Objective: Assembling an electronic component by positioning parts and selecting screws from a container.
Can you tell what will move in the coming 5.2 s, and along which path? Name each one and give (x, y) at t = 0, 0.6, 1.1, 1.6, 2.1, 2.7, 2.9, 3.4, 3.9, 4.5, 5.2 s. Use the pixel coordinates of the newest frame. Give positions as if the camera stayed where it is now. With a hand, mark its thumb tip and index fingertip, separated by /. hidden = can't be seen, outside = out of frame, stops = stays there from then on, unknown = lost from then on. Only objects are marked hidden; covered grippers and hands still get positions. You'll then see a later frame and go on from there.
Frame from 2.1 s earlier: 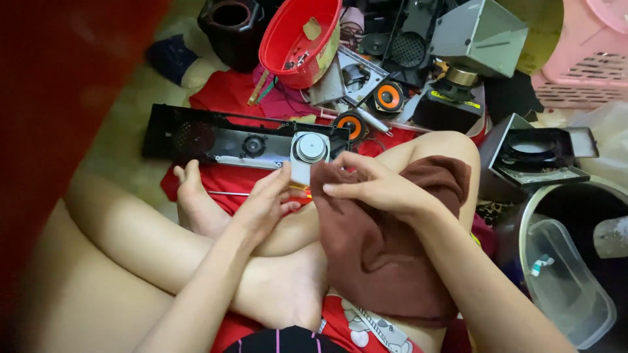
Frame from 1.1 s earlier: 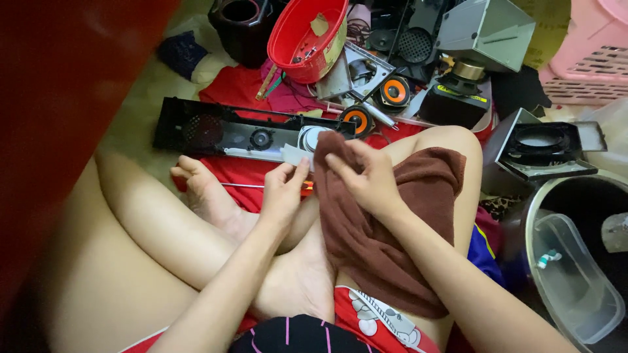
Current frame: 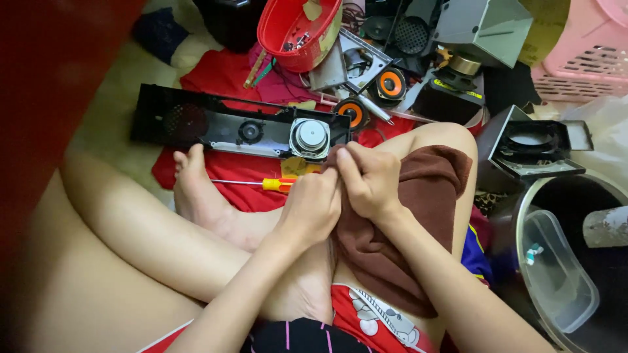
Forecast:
brown cloth: (394, 231) (390, 222) (384, 211) (390, 219) (387, 216) (393, 221) (397, 224) (379, 240) stops
translucent white plastic strip: hidden hidden (330, 144) (377, 138) (368, 140) (333, 124) (302, 111) (244, 142) (181, 108) (186, 110) (195, 109)
left hand: (341, 185)/(336, 190) (366, 175)/(359, 172) (313, 153)/(312, 162) (363, 152)/(351, 156) (354, 154)/(345, 154) (321, 143)/(321, 148) (288, 115)/(304, 127) (252, 146)/(259, 144) (244, 161)/(249, 161) (246, 166)/(237, 156) (248, 167)/(237, 155)
right hand: (338, 152)/(330, 164) (413, 120)/(407, 156) (425, 112)/(400, 134) (368, 125)/(375, 117) (378, 117)/(380, 119) (327, 166)/(337, 140) (332, 175)/(333, 159) (263, 143)/(268, 135) (218, 108)/(217, 110) (223, 109)/(222, 111) (229, 115)/(228, 115)

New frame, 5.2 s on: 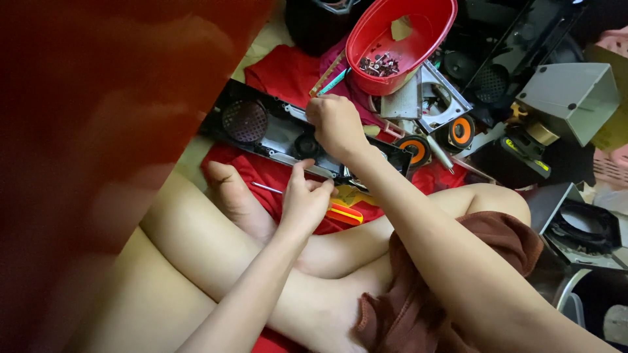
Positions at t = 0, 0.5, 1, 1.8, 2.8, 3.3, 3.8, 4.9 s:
translucent white plastic strip: (299, 113) (304, 116) (303, 115) (295, 111) (329, 139) stops
red oval plastic container: (399, 42) (399, 42) (399, 42) (399, 42) (421, 45) (322, 202) (325, 214) (340, 223)
left hand: (329, 184)/(314, 165) (340, 170)/(303, 141) (342, 167)/(304, 143) (343, 168)/(309, 145) (318, 186)/(309, 173) (218, 155)/(270, 154) (243, 165)/(265, 166) (294, 238)/(278, 169)
right hand: (312, 119)/(313, 119) (310, 126)/(308, 115) (308, 123)/(308, 108) (296, 118)/(297, 106) (455, 99)/(458, 115) (399, 238)/(405, 254) (408, 243)/(400, 250) (341, 237)/(337, 244)

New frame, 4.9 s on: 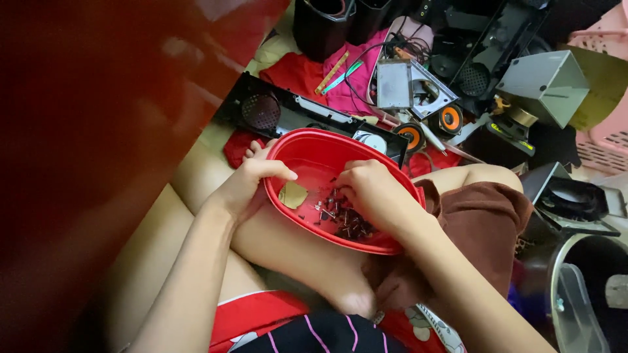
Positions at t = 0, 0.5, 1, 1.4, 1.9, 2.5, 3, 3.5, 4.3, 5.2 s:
left hand: (301, 174)/(286, 132) (286, 175)/(288, 146) (290, 178)/(286, 151) (287, 178)/(286, 153) (290, 178)/(290, 153) (283, 175)/(289, 148) (294, 178)/(299, 146) (300, 179)/(304, 144) (303, 180)/(302, 136) (285, 177)/(312, 145)
right hand: (342, 188)/(338, 195) (362, 197)/(354, 190) (362, 203)/(352, 188) (355, 205)/(357, 200) (347, 198)/(335, 192) (361, 186)/(335, 188) (353, 209)/(346, 206) (350, 227)/(347, 214) (351, 195)/(347, 181) (337, 203)/(332, 197)

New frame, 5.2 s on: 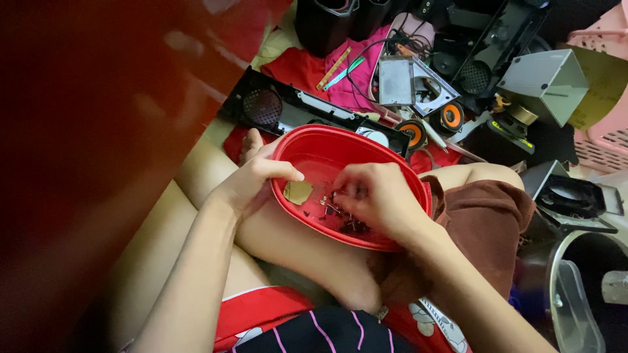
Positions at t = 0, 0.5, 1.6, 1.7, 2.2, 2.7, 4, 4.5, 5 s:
left hand: (291, 174)/(318, 142) (295, 173)/(319, 142) (316, 179)/(314, 131) (311, 181)/(308, 134) (303, 178)/(302, 132) (306, 185)/(306, 133) (308, 191)/(315, 141) (309, 196)/(299, 148) (303, 194)/(290, 138)
right hand: (342, 201)/(337, 195) (327, 216)/(328, 218) (380, 167)/(369, 169) (390, 168)/(373, 165) (385, 217)/(380, 224) (382, 220)/(381, 223) (373, 222)/(369, 231) (369, 224)/(363, 230) (368, 223)/(364, 231)

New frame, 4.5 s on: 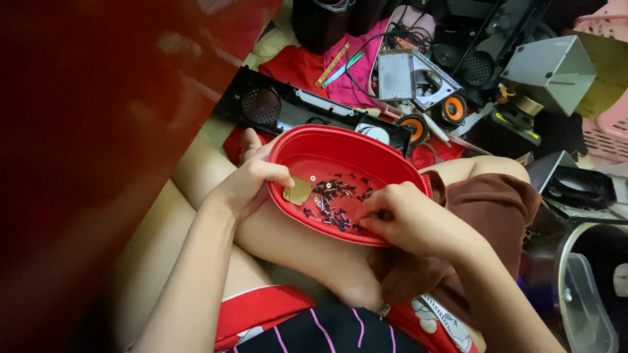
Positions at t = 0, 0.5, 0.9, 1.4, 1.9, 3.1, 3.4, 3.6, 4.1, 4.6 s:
few small black screws: hidden hidden hidden hidden (364, 176) (369, 191) (372, 189) (373, 188) hidden hidden
left hand: (306, 195)/(295, 148) (300, 194)/(286, 138) (299, 195)/(279, 134) (299, 194)/(295, 136) (288, 194)/(278, 144) (284, 181)/(311, 136) (283, 181)/(308, 136) (283, 179)/(307, 137) (302, 186)/(294, 124) (296, 190)/(284, 127)
right hand: (367, 222)/(362, 228) (365, 222)/(363, 229) (350, 189)/(346, 184) (346, 184)/(344, 188) (364, 171)/(355, 172) (391, 172)/(339, 166) (392, 174)/(341, 163) (393, 184)/(346, 163) (382, 191)/(361, 171) (373, 188)/(364, 194)

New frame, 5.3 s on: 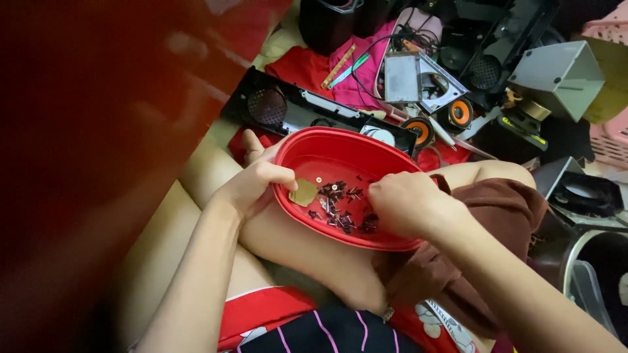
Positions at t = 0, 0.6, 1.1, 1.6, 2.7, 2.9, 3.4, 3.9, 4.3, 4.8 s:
few small black screws: hidden hidden hidden hidden hidden hidden hidden hidden (335, 193) (353, 197)
left hand: (288, 184)/(316, 141) (311, 200)/(298, 130) (301, 198)/(292, 130) (302, 196)/(283, 121) (288, 186)/(315, 140) (309, 202)/(300, 136) (289, 188)/(316, 144) (290, 186)/(317, 143) (292, 186)/(320, 146) (293, 187)/(321, 147)
right hand: (385, 215)/(385, 211) (369, 224)/(369, 227) (370, 213)/(369, 221) (363, 221)/(353, 225) (383, 216)/(377, 224) (380, 212)/(377, 217) (345, 213)/(345, 208) (324, 203)/(325, 201) (348, 190)/(349, 184) (363, 190)/(350, 189)

